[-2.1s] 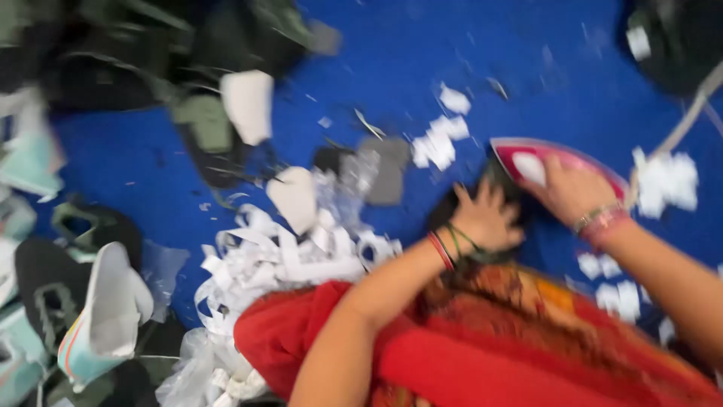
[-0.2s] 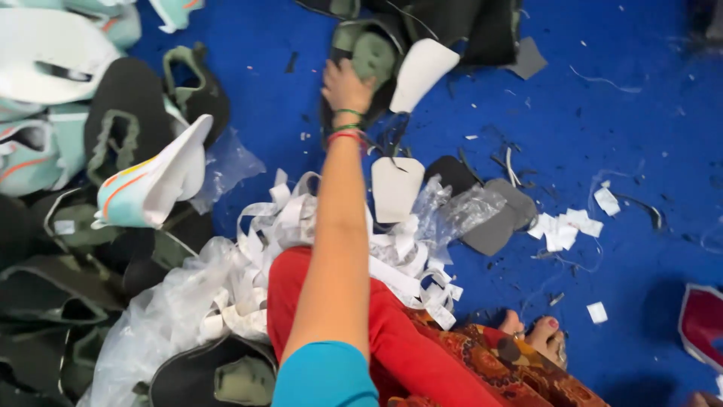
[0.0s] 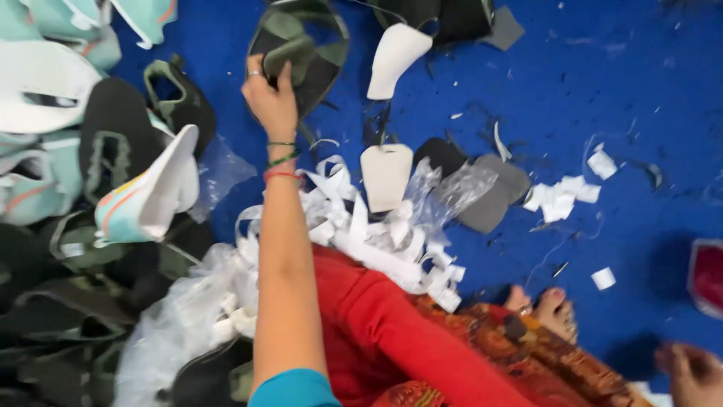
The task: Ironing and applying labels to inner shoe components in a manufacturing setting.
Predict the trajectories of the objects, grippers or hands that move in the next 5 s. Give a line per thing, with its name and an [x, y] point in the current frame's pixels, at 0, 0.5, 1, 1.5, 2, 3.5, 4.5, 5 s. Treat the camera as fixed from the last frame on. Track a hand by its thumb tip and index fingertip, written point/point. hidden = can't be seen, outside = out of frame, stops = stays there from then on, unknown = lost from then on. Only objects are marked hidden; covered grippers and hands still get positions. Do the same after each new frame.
black and olive shoe upper: [298, 54] [275, 156] [579, 262] [678, 369] [596, 332] hidden hidden hidden
left hand: [295, 60]/[274, 55] [256, 117]/[240, 112] [533, 310]/[570, 303] [669, 359]/[665, 321] [596, 310]/[626, 279] outside outside outside
right hand: [674, 342]/[671, 346] [543, 282]/[542, 272] [626, 271]/[598, 236] outside [568, 370]/[579, 342] outside outside outside

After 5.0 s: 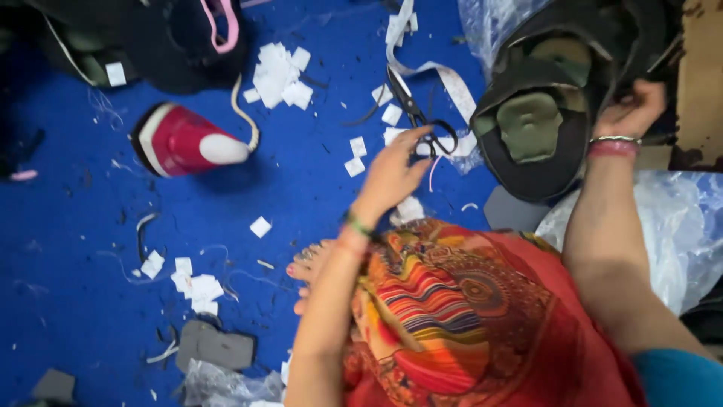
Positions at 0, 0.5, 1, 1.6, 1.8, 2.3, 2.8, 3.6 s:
stack of nested black and olive shoe uppers: [554, 96] [557, 93] [400, 100] [385, 71] [383, 74] [386, 64] stops
black and olive shoe upper: hidden hidden [637, 50] [602, 14] [586, 14] [424, 110] [310, 232] hidden
left hand: [428, 165]/[429, 127] [480, 143]/[469, 79] [338, 93]/[292, 42] [324, 120]/[294, 65] [322, 127]/[273, 71] [395, 138]/[336, 84] [276, 185]/[272, 163] [371, 239]/[385, 196]
right hand: [645, 86]/[640, 75] [588, 112]/[622, 99] [452, 73]/[471, 29] [623, 16]/[655, 19] [594, 24]/[600, 32] [450, 152]/[434, 121] [605, 44]/[613, 32] [431, 203]/[413, 191]

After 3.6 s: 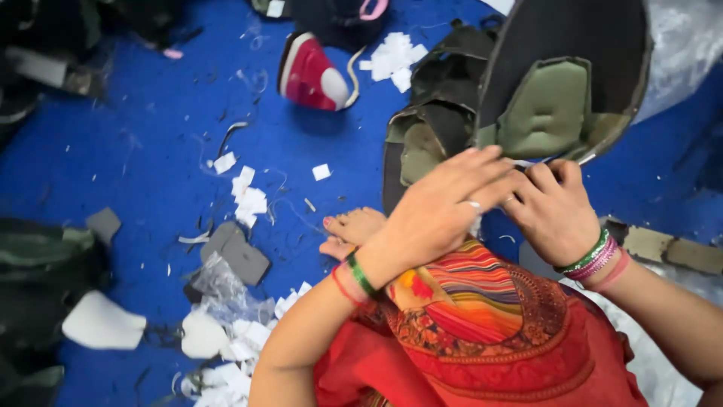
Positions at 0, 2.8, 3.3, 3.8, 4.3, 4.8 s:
stack of nested black and olive shoe uppers: [438, 113] outside outside outside stops
black and olive shoe upper: hidden hidden hidden outside [195, 363] [163, 381]
left hand: [472, 200]/[512, 164] outside outside outside outside outside

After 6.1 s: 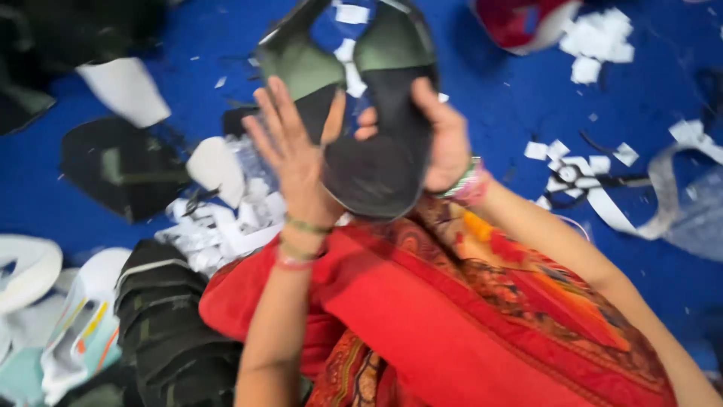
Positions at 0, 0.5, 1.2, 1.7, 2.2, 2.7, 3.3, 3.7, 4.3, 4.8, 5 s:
pink and white iron: [525, 20] [525, 20] [525, 20] [525, 20] [525, 20] [525, 20] [467, 63] [443, 68] [450, 83] [441, 65] [446, 2]
black and olive shoe upper: [367, 107] [372, 131] [380, 143] [379, 140] [366, 143] [369, 149] [371, 150] [364, 147] [363, 148] [363, 143] [336, 169]
small white label: hidden hidden hidden [462, 107] [400, 86] [396, 92] [405, 93] hidden hidden hidden [357, 111]
left hand: [351, 151]/[340, 104] [373, 113]/[353, 111] [401, 150]/[405, 139] [400, 147]/[403, 135] [400, 134]/[387, 95] [401, 134]/[390, 95] [405, 130]/[398, 92] [444, 168]/[409, 127] [439, 167]/[408, 123] [428, 170]/[414, 123] [392, 156]/[381, 137]
right hand: [430, 76]/[378, 91] [547, 158]/[550, 154] [539, 152]/[539, 143] [471, 106]/[473, 101] [405, 85]/[411, 90] [466, 140]/[464, 125] [470, 69]/[494, 32] [424, 89]/[447, 54] [428, 110]/[444, 73] [432, 83]/[452, 42] [450, 17]/outside

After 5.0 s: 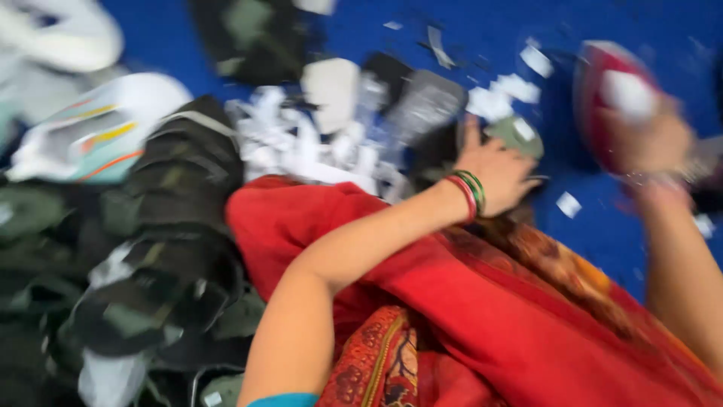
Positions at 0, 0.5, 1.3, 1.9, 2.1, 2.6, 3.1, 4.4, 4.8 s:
pink and white iron: [616, 104] [620, 167] outside outside outside outside outside [668, 141] [647, 166]
black and olive shoe upper: [251, 36] [251, 36] [540, 90] [437, 193] [424, 177] [453, 179] [464, 179] [476, 178] [480, 176]
left hand: [527, 185]/[518, 164] [113, 59]/[56, 21] [551, 117]/[566, 105] [540, 167]/[567, 119] [508, 158]/[539, 129] [528, 205]/[530, 178] [530, 200]/[543, 170] [532, 187]/[551, 155] [528, 235]/[532, 177]
right hand: [613, 117]/[642, 116] [621, 209]/[629, 196] [570, 164]/[570, 134] [575, 230]/[540, 217] [573, 274]/[577, 273] [597, 272]/[606, 273] [554, 171]/[555, 173] [601, 178]/[650, 174] [571, 183]/[612, 157]

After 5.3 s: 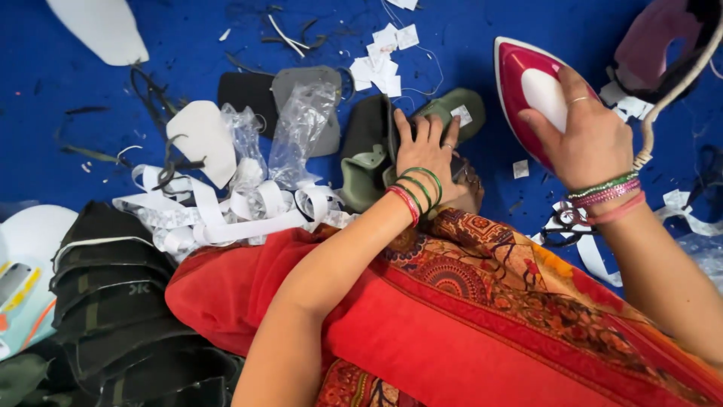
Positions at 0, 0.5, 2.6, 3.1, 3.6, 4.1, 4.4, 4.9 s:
pink and white iron: [544, 99] [528, 116] [561, 20] [603, 37] [611, 0] stops
black and olive shoe upper: hidden hidden outside outside [480, 50] [485, 153] [439, 118] [444, 122]
small white label: hidden hidden hidden hidden hidden hidden [389, 36] [451, 39]
left hand: [466, 186]/[452, 114] [463, 191]/[452, 124] outside outside [436, 138]/[445, 92] [475, 129]/[455, 121] [402, 40]/[400, 30] [445, 32]/[451, 25]
right hand: [522, 114]/[564, 72] [484, 135]/[512, 93] [574, 55]/[586, 24] [551, 86]/[592, 52] [493, 112]/[485, 79] [538, 143]/[540, 116] [437, 173]/[434, 138] [448, 123]/[463, 90]

